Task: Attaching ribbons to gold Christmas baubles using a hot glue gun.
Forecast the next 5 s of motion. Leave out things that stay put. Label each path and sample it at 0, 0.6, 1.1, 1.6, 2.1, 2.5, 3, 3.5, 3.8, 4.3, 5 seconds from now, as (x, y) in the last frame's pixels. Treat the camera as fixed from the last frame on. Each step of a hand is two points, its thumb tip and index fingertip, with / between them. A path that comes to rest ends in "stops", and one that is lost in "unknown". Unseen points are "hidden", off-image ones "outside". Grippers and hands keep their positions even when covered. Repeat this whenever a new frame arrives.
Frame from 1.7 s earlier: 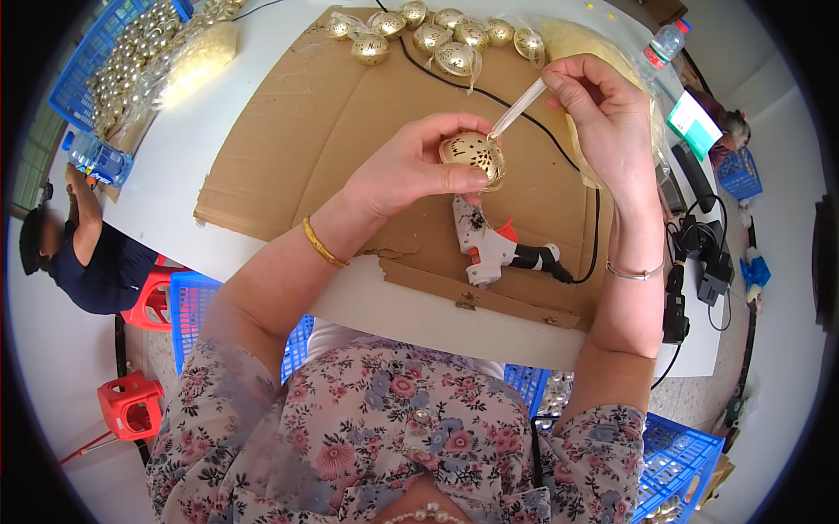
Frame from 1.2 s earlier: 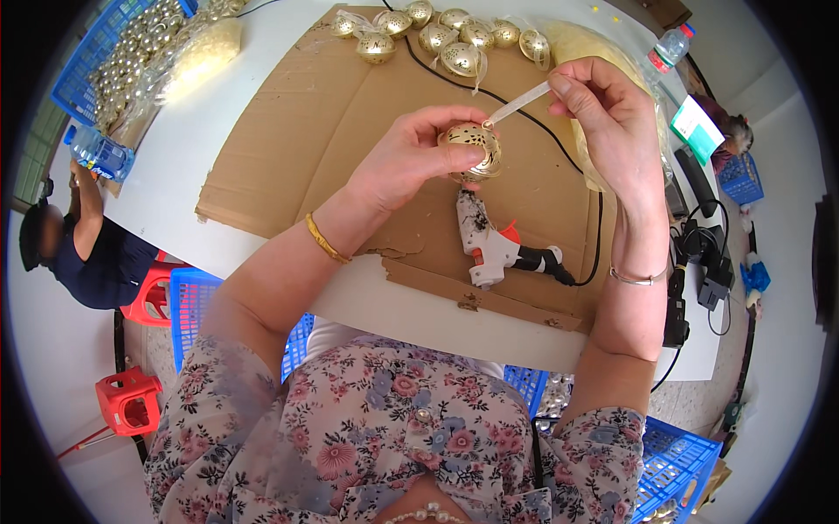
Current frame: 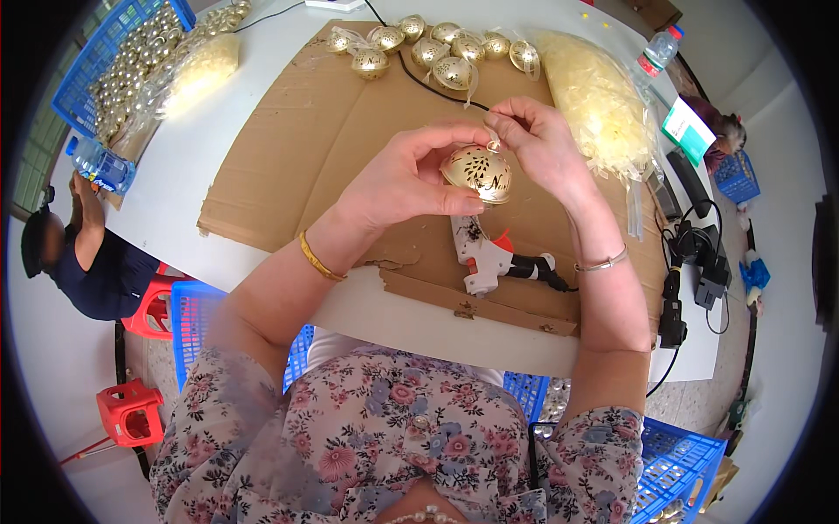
gold bauble with ribbon loop: (477, 174) (443, 127) (435, 124) (449, 133) (457, 143) (459, 147) (461, 146) (457, 144) (455, 141) stops
white hot glue gun: (485, 255) (485, 255) (480, 254) (572, 189) (549, 136) stops
left hand: (479, 207)/(493, 141) (445, 139)/(445, 98) (441, 138)/(439, 101) (448, 147)/(451, 103) (455, 160)/(464, 116) (460, 164)/(467, 120) (460, 169)/(467, 121) (460, 160)/(464, 116) stops
right hand: (494, 121)/(489, 120) (518, 143)/(506, 120) (531, 290)/(505, 233) (598, 258)/(553, 176) (591, 191)/(543, 141) (582, 192)/(538, 153) (571, 199)/(542, 138) (566, 197)/(543, 141) (567, 194)/(543, 152) (566, 194)/(539, 153) (568, 193)/(545, 157)

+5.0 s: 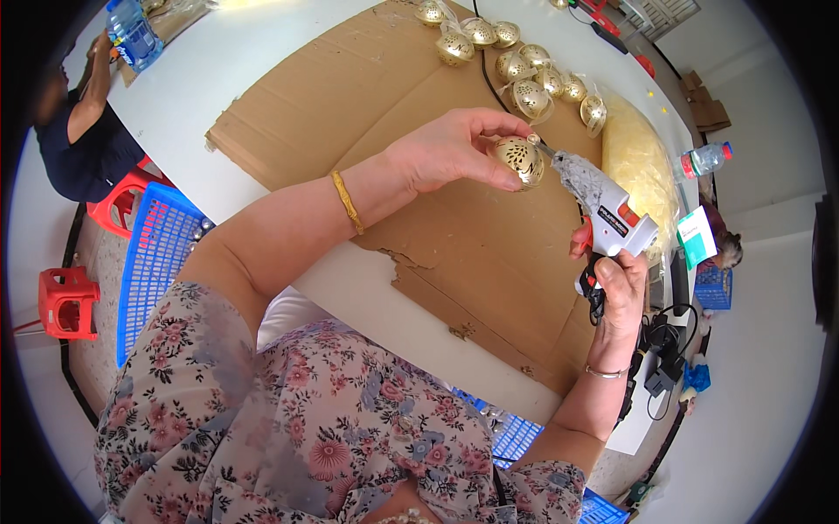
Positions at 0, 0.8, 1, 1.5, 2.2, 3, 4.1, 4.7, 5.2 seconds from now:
gold bauble with ribbon loop: (516, 162) (512, 156) (511, 156) (512, 159) (512, 161) (511, 164) (500, 145) (474, 102) (479, 110)
white hot glue gun: (607, 212) (604, 213) (604, 213) (599, 215) (603, 215) (599, 216) (633, 236) (506, 275) (506, 275)
left hand: (518, 183)/(531, 141) (511, 188)/(526, 143) (512, 188)/(526, 144) (511, 192)/(527, 146) (513, 188)/(526, 140) (507, 192)/(522, 142) (506, 172)/(511, 132) (487, 110)/(476, 80) (486, 117)/(477, 86)
right hand: (601, 263)/(588, 219) (603, 261)/(585, 226) (602, 259)/(583, 227) (595, 261)/(586, 209) (598, 262)/(585, 215) (588, 265)/(575, 220) (597, 291)/(614, 227) (561, 294)/(573, 258) (640, 259)/(640, 257)

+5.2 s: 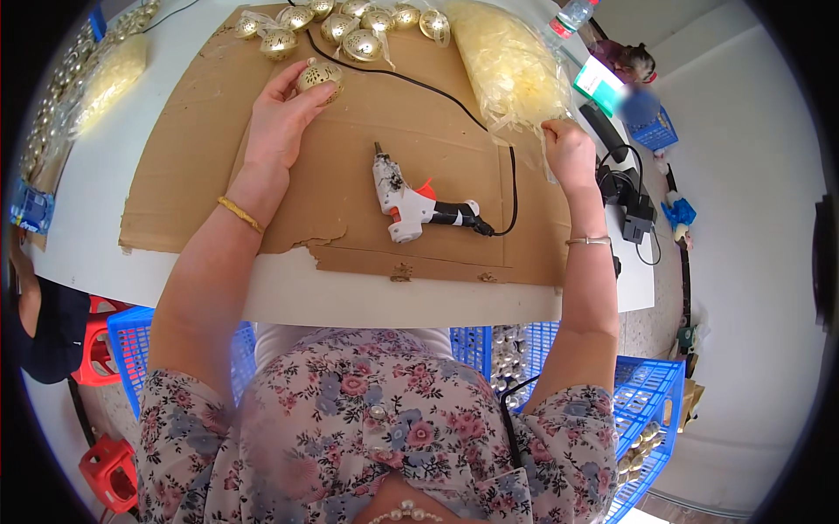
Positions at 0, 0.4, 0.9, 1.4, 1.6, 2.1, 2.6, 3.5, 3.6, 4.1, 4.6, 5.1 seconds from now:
gold bauble with ribbon loop: (320, 83) (324, 83) (346, 90) (379, 109) (382, 113) (380, 117) (378, 118) (390, 135) (391, 136) (389, 124) (373, 109) (369, 104)
sheer cream ribbon bow: hidden hidden (548, 123) (432, 110) (417, 112) (422, 121) (409, 123) (411, 123) (413, 124) (413, 115) (395, 85) (391, 79)
left hand: (326, 84)/(310, 64) (331, 87)/(316, 65) (355, 101)/(343, 68) (393, 133)/(386, 81) (398, 140)/(392, 87) (394, 144)/(391, 92) (392, 146)/(390, 92) (400, 164)/(404, 118) (401, 164)/(407, 117) (390, 142)/(406, 104) (390, 137)/(385, 80) (384, 129)/(381, 78)
right hand: (550, 127)/(549, 126) (548, 130)/(547, 127) (558, 130)/(555, 124) (456, 110)/(450, 101) (439, 105)/(425, 96) (448, 109)/(418, 90) (439, 118)/(421, 106) (434, 113)/(439, 104) (435, 113)/(440, 103) (434, 113)/(441, 97) (442, 107)/(412, 91) (439, 108)/(401, 88)

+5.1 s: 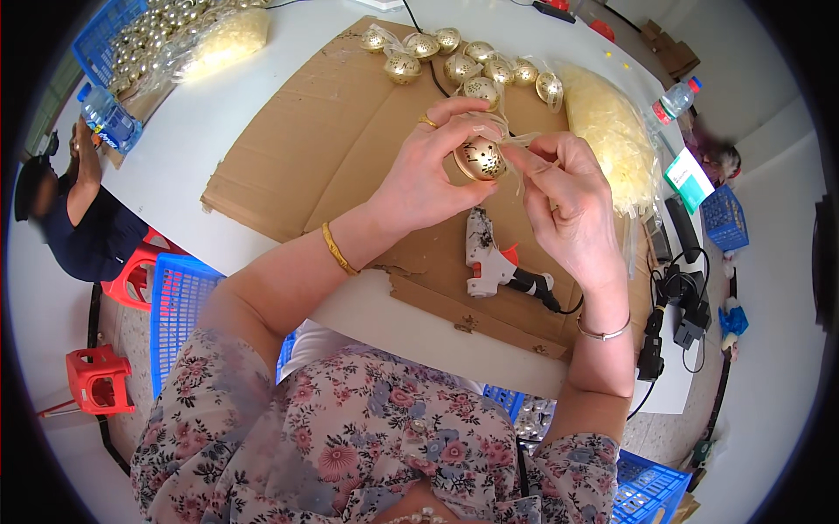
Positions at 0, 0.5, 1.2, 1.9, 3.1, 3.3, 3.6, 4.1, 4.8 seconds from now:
gold bauble with ribbon loop: (481, 157) (476, 150) (475, 141) (471, 142) (471, 144) (478, 148) (497, 162) (726, 171) hidden
sheer cream ribbon bow: (506, 140) (503, 139) (501, 138) (500, 132) (492, 128) (502, 132) (524, 170) (749, 202) hidden
left hand: (488, 185)/(498, 137) (484, 170)/(491, 129) (474, 157)/(488, 126) (477, 160)/(487, 125) (482, 172)/(476, 110) (488, 182)/(479, 96) (490, 192)/(512, 123) (445, 130)/(421, 86) (428, 119)/(422, 116)
right hand: (543, 180)/(514, 153) (542, 178)/(512, 151) (531, 187)/(505, 153) (540, 182)/(510, 147) (574, 170)/(574, 151) (529, 170)/(534, 140) (480, 203)/(506, 128) (701, 177)/(748, 132) (559, 433)/(558, 436)

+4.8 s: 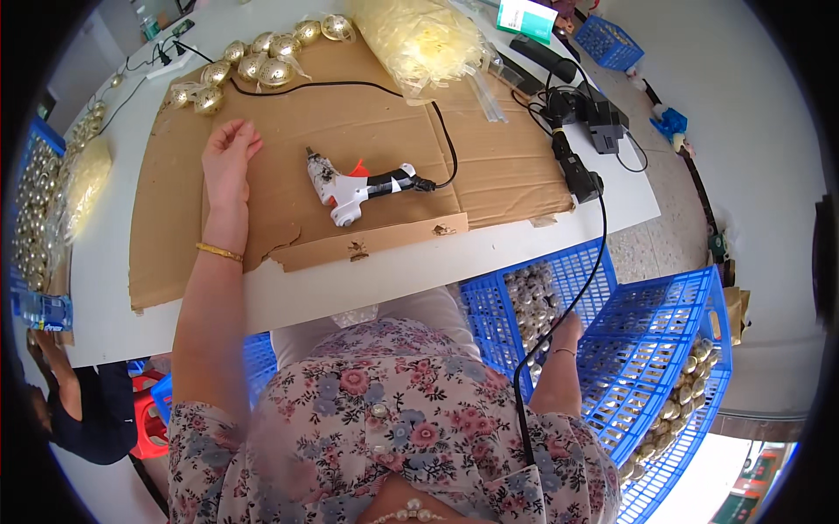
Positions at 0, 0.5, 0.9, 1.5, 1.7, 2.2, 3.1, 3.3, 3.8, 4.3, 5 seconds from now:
gold bauble with ribbon loop: (273, 72) (273, 72) (273, 72) (273, 72) (273, 72) (277, 61) (242, 103) (229, 121) (230, 128) (230, 129) (235, 132)
left hand: (247, 122)/(243, 124) (248, 123)/(247, 127) (247, 122)/(251, 121) (237, 118)/(249, 115) (243, 117)/(251, 119) (243, 116)/(245, 115) (261, 137)/(256, 101) (248, 119)/(233, 91) (239, 132)/(205, 106) (235, 133)/(206, 113) (253, 134)/(217, 115)
right hand: (570, 307)/(571, 310) (656, 240)/(669, 235) (587, 92)/(581, 74) (385, 3)/(384, 9) (305, 50)/(306, 36) (287, 75)/(292, 60) (229, 132)/(222, 117) (241, 130)/(243, 125) (315, 82)/(291, 72) (331, 50)/(302, 29) outside

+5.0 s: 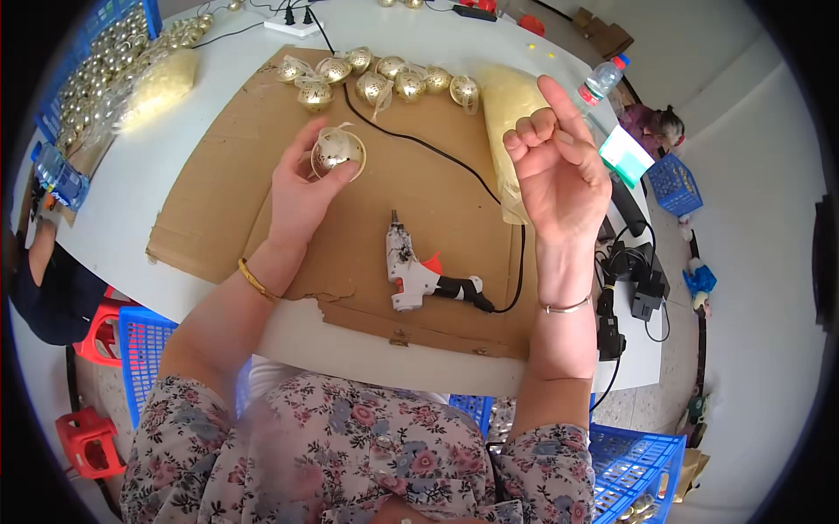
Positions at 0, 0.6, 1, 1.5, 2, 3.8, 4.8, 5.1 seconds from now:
gold bauble with ribbon loop: (337, 155) (355, 160) (366, 174) (378, 189) (390, 213) (408, 236) (422, 200) (394, 165)
left hand: (352, 166)/(326, 124) (377, 185)/(354, 125) (392, 200)/(369, 134) (395, 205)/(376, 144) (399, 225)/(406, 173) (406, 224)/(416, 201) (419, 208)/(426, 155) (391, 172)/(394, 129)
right hand: (568, 141)/(543, 81) (455, 165)/(444, 139) (405, 191)/(406, 174) (426, 169)/(428, 164) (460, 144)/(449, 134) (449, 161)/(442, 141) (430, 157)/(420, 155) (434, 174)/(424, 157)

